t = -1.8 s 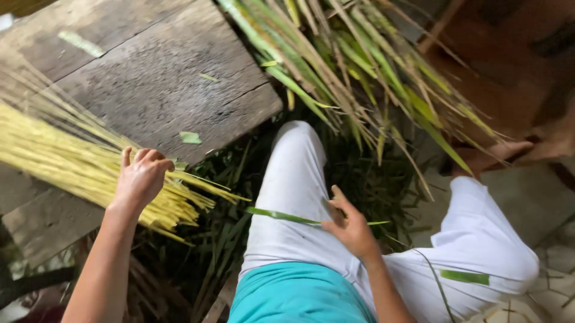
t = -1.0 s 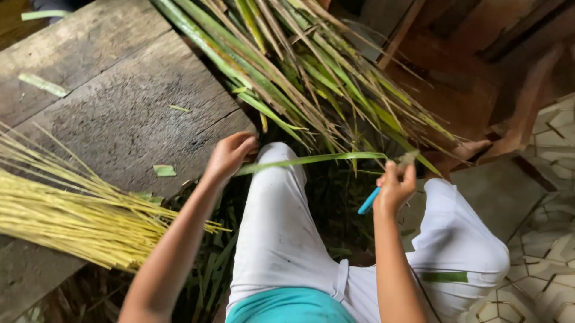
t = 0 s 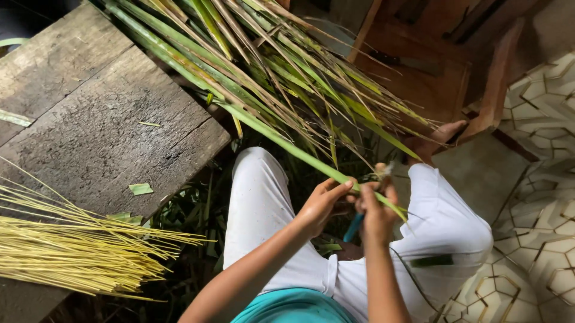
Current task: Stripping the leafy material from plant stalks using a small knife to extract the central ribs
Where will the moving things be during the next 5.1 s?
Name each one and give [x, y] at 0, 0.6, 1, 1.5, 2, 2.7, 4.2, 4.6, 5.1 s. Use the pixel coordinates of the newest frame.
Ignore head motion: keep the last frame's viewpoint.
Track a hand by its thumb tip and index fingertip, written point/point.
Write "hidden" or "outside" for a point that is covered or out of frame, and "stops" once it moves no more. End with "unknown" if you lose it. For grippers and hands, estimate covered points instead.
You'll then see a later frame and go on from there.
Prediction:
small knife with blue handle: [367, 206] [471, 233] [431, 234] [353, 211] [369, 204] [349, 240] [357, 259] [370, 232] [359, 242]
long green palm leaf with central rib: [301, 154] [356, 170] [327, 139] [394, 175] [388, 142] [429, 147] [412, 140] [390, 172] [379, 178]
left hand: [355, 183]/[354, 182] [282, 138]/[281, 131] [309, 138]/[307, 130] [341, 209]/[349, 194] [292, 234]/[297, 223] [324, 223]/[327, 216] [334, 226]/[332, 233] [312, 245]/[312, 248] [327, 229]/[343, 223]
right hand: [365, 180]/[369, 178] [489, 227]/[507, 197] [498, 254]/[463, 201] [362, 182]/[372, 171] [388, 170]/[370, 173] [345, 221]/[345, 195] [344, 231]/[342, 220] [377, 201]/[374, 180] [361, 211]/[359, 195]

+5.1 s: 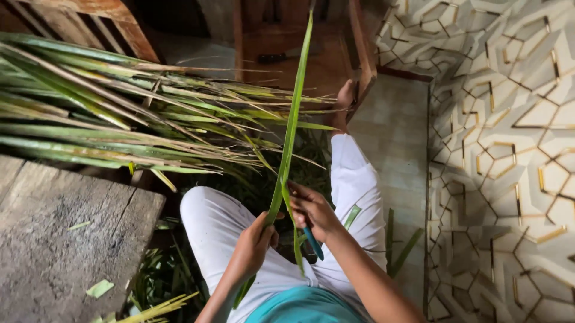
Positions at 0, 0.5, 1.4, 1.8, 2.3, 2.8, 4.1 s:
small knife with blue handle: [304, 226] [310, 219] [296, 223] [296, 223] [291, 230] [301, 223] [292, 241]
long green palm leaf with central rib: [285, 166] [287, 166] [282, 163] [281, 169] [266, 194] [267, 210] [276, 200]
left hand: [270, 230]/[282, 217] [300, 227]/[282, 201] [267, 239]/[261, 233] [258, 244]/[246, 221] [270, 218]/[268, 214] [269, 239]/[261, 208] [261, 225]/[256, 218]
right hand: [292, 199]/[285, 186] [296, 197]/[286, 176] [283, 192]/[280, 176] [286, 190]/[283, 173] [279, 200]/[277, 186] [289, 192]/[289, 173] [280, 217]/[274, 201]

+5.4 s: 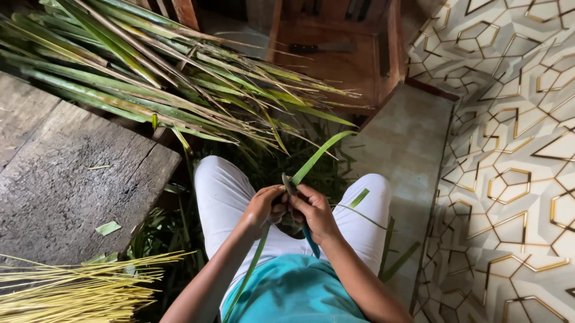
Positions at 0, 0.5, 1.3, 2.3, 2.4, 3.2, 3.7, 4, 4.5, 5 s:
small knife with blue handle: [300, 217] [305, 219] [323, 195] [329, 198] [338, 189] [331, 206] [326, 214] [305, 227] stops
long green palm leaf with central rib: [280, 199] [290, 187] [281, 200] [274, 200] [267, 202] [269, 196] [285, 198] [292, 192] [285, 202] [285, 197]
left hand: [282, 187]/[284, 199] [290, 201]/[292, 187] [267, 220]/[270, 201] [263, 220]/[270, 203] [257, 220]/[265, 205] [255, 214]/[258, 190] [273, 209]/[278, 212] [285, 200]/[286, 207] [277, 198]/[274, 212] [283, 196]/[286, 203]
right hand: [290, 198]/[288, 194] [292, 192]/[289, 185] [319, 168]/[313, 152] [321, 169]/[317, 156] [333, 162]/[330, 146] [321, 180]/[319, 161] [317, 184]/[309, 166] [290, 209]/[290, 207] [286, 210]/[290, 218] [297, 200]/[289, 192]

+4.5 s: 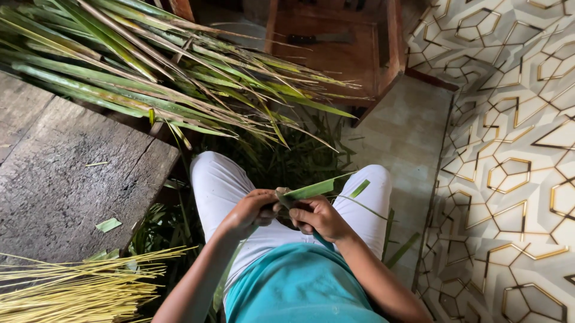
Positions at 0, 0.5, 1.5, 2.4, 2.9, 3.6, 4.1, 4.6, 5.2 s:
small knife with blue handle: [307, 224] [310, 225] [343, 180] [329, 210] [334, 200] [334, 202] [306, 222] [306, 215] [329, 198]
long green palm leaf with central rib: [286, 197] [285, 193] [274, 192] [276, 192] [282, 199] [298, 190] [306, 180] [296, 183] [278, 183]
left hand: [277, 194]/[275, 207] [283, 192]/[286, 199] [265, 196]/[270, 203] [269, 193]/[273, 202] [273, 200]/[275, 207] [275, 204]/[281, 208] [286, 194]/[289, 199] [284, 187]/[290, 197] [272, 189]/[277, 198]
right hand: [286, 206]/[290, 214] [297, 195]/[289, 187] [338, 156]/[343, 137] [319, 185]/[315, 159] [326, 175]/[321, 152] [329, 174]/[321, 153] [291, 203]/[291, 204] [294, 196]/[296, 202] [322, 171]/[324, 150]

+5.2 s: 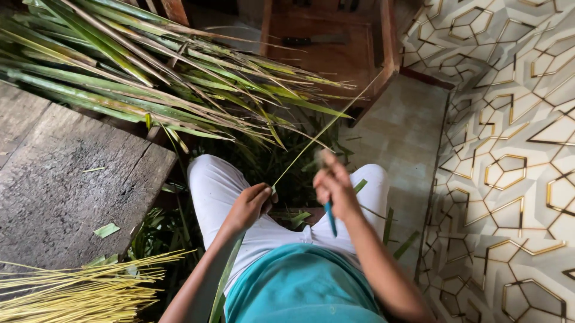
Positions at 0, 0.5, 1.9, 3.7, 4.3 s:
small knife with blue handle: [326, 199] [329, 198] [310, 220] [318, 224] [317, 221]
long green palm leaf with central rib: [276, 185] [281, 195] [284, 188] [311, 181] [311, 176]
left hand: [270, 190]/[275, 200] [275, 199]/[278, 211] [278, 199]/[281, 192] unknown
right hand: [320, 172]/[320, 151] [320, 172]/[315, 151] [294, 199]/[288, 179] [309, 201]/[299, 187] [306, 198]/[296, 185]

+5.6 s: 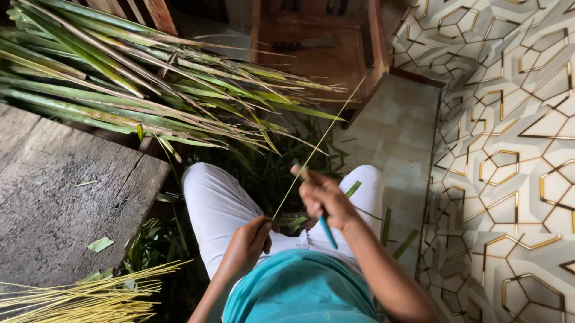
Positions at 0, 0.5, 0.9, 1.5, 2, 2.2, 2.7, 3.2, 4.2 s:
small knife with blue handle: [317, 211] [325, 200] [304, 233] [309, 229] [301, 231] [301, 231] [311, 210] [296, 219] [323, 200]
long green palm leaf with central rib: [287, 194] [284, 201] [293, 191] [287, 189] [296, 193] [284, 198] [279, 197] [282, 182] [285, 191]
left hand: [268, 226]/[276, 233] [258, 236]/[266, 245] [276, 221]/[273, 218] [270, 217]/[272, 223] [277, 207]/[280, 217] [273, 204]/[276, 214] [271, 211]/[271, 220] [269, 202]/[273, 199] [266, 213]/[274, 217]
right hand: [305, 190]/[295, 172] [316, 171]/[306, 161] [293, 209]/[282, 189] [293, 208]/[285, 190] [284, 218]/[283, 217] [283, 212]/[279, 208] [302, 185]/[300, 185] [286, 204]/[280, 185] [312, 174]/[305, 159]

